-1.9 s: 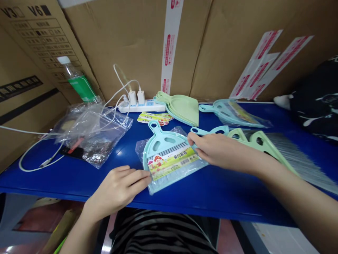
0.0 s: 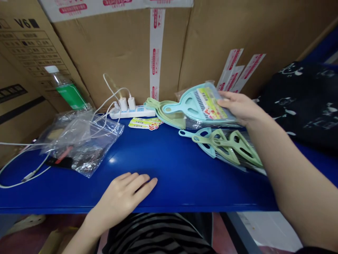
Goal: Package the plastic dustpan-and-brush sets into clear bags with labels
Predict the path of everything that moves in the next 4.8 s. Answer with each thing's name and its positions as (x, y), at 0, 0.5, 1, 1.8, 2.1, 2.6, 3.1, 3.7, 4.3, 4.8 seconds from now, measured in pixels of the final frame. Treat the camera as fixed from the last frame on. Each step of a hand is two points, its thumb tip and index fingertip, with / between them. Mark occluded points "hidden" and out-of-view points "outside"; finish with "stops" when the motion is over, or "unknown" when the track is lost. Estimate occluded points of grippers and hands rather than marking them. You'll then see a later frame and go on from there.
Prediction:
green plastic dustpan: (167, 113) (167, 113) (167, 113) (167, 113) (167, 113) (167, 113) (167, 113) (167, 113) (175, 111) (174, 112)
green hand brush with grey bristles: (247, 148) (247, 148) (247, 148) (247, 148) (247, 148) (247, 148) (247, 148) (247, 148) (247, 148) (233, 145)
left hand: (141, 185)/(155, 181) (143, 185)/(154, 181) (143, 186)/(154, 182) (143, 185)/(154, 182) (143, 184)/(153, 181) (143, 185)/(153, 182) (144, 185)/(154, 182) (145, 175)/(156, 173) (168, 121)/(170, 123) (165, 120)/(168, 122)

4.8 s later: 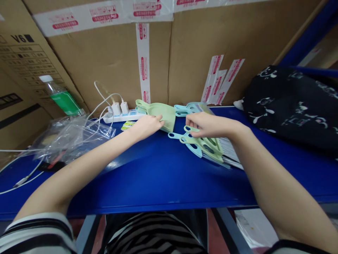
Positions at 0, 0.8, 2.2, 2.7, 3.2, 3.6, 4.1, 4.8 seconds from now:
green plastic dustpan: (162, 115) (144, 156) (160, 176) (161, 176) (161, 176) (162, 175) stops
green hand brush with grey bristles: (214, 144) (186, 145) (161, 174) (160, 174) (160, 174) (159, 176) stops
left hand: (153, 123)/(156, 125) (142, 180)/(145, 178) (153, 198)/(160, 193) (153, 199)/(161, 193) (152, 194)/(156, 192) (138, 167)/(136, 170) (130, 152)/(132, 158) (137, 161)/(133, 167)
right hand: (194, 134)/(190, 130) (158, 148)/(154, 148) (140, 172)/(128, 159) (139, 170)/(128, 158) (139, 171)/(129, 159) (143, 166)/(132, 156) (141, 175)/(133, 151) (141, 177)/(132, 154)

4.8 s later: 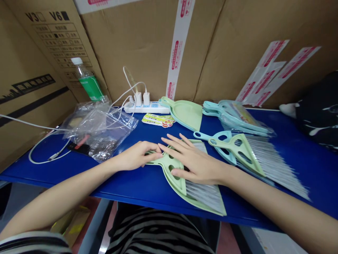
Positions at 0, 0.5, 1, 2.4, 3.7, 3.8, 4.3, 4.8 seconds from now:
green plastic dustpan: (190, 178) (190, 178) (179, 174) (173, 174) stops
green hand brush with grey bristles: (185, 177) (185, 176) (174, 169) (168, 168) stops
left hand: (164, 156)/(157, 162) (162, 156)/(156, 161) (152, 155)/(145, 161) (153, 153)/(147, 155) stops
right hand: (168, 174)/(157, 147) (170, 166)/(159, 147) (180, 147)/(168, 143) (172, 127)/(170, 127) (172, 127)/(170, 129) (172, 125)/(169, 126) (170, 122)/(168, 125) (169, 121)/(170, 125)

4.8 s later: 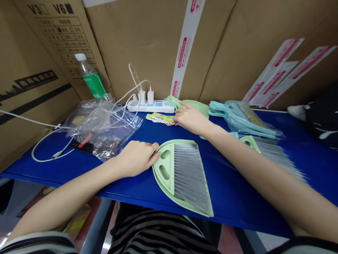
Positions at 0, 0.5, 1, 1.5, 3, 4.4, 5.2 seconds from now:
yellow printed label card: (161, 119) (185, 135) (197, 155) (188, 166) (188, 171) (189, 171) (191, 174)
right hand: (174, 121)/(175, 125) (196, 139)/(195, 144) (197, 174)/(212, 183) (188, 169)/(192, 151) (211, 140)/(198, 139) (187, 161)/(186, 144) (187, 167)/(183, 146)

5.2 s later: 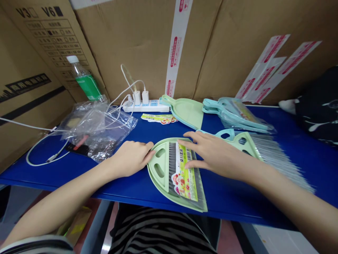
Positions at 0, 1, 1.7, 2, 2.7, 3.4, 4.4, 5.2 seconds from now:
green plastic dustpan: (175, 173) (175, 173) (173, 157) (173, 158) (176, 159) (175, 157) (180, 154) (216, 146)
green hand brush with grey bristles: (168, 167) (168, 167) (166, 155) (166, 155) (168, 156) (169, 154) (173, 151) (207, 144)
yellow printed label card: (185, 171) (185, 171) (182, 156) (181, 157) (185, 157) (185, 155) (190, 152) (214, 136)
clear plastic bag: (105, 133) (105, 133) (105, 133) (105, 133) (105, 133) (104, 130) (105, 135) (127, 139)
left hand: (154, 151)/(146, 156) (154, 151)/(147, 155) (148, 141)/(143, 145) (149, 143)/(143, 147) (144, 136)/(141, 140) (128, 134)/(133, 128) (128, 137)/(133, 136) (144, 164)/(151, 167)
right hand: (181, 165)/(177, 144) (183, 140)/(178, 142) (185, 133)/(175, 120) (181, 139)/(170, 132) (181, 140)/(173, 133) (182, 139)/(173, 131) (187, 134)/(176, 126) (205, 118)/(195, 117)

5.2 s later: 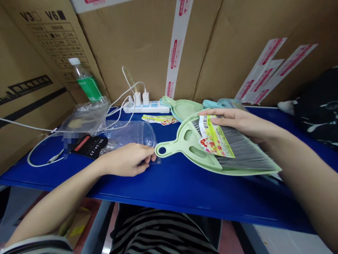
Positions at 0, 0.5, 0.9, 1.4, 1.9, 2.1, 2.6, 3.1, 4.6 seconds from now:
green plastic dustpan: (217, 146) (197, 144) (193, 147) (194, 147) (194, 147) (194, 147) (195, 147) (193, 147) (171, 156)
green hand brush with grey bristles: (207, 145) (189, 142) (186, 145) (187, 146) (187, 146) (187, 146) (187, 146) (185, 146) (164, 151)
yellow printed label card: (214, 137) (204, 139) (200, 144) (201, 144) (201, 144) (201, 144) (201, 144) (200, 144) (182, 153)
clear plastic bag: (128, 139) (135, 146) (136, 146) (134, 145) (136, 143) (135, 142) (137, 141) (139, 139) (141, 148)
left hand: (145, 165)/(152, 167) (146, 153)/(153, 159) (145, 160)/(161, 163) (148, 162)/(165, 163) (149, 159)/(161, 155) (150, 156)/(157, 153) (147, 152)/(146, 153) (146, 145)/(143, 148) (144, 138)/(147, 141)
right hand: (205, 119)/(195, 118) (198, 124)/(187, 119) (195, 130)/(185, 124) (195, 130)/(186, 125) (195, 130)/(185, 125) (195, 130)/(186, 125) (195, 130)/(185, 125) (195, 129)/(184, 124) (179, 138)/(176, 132)

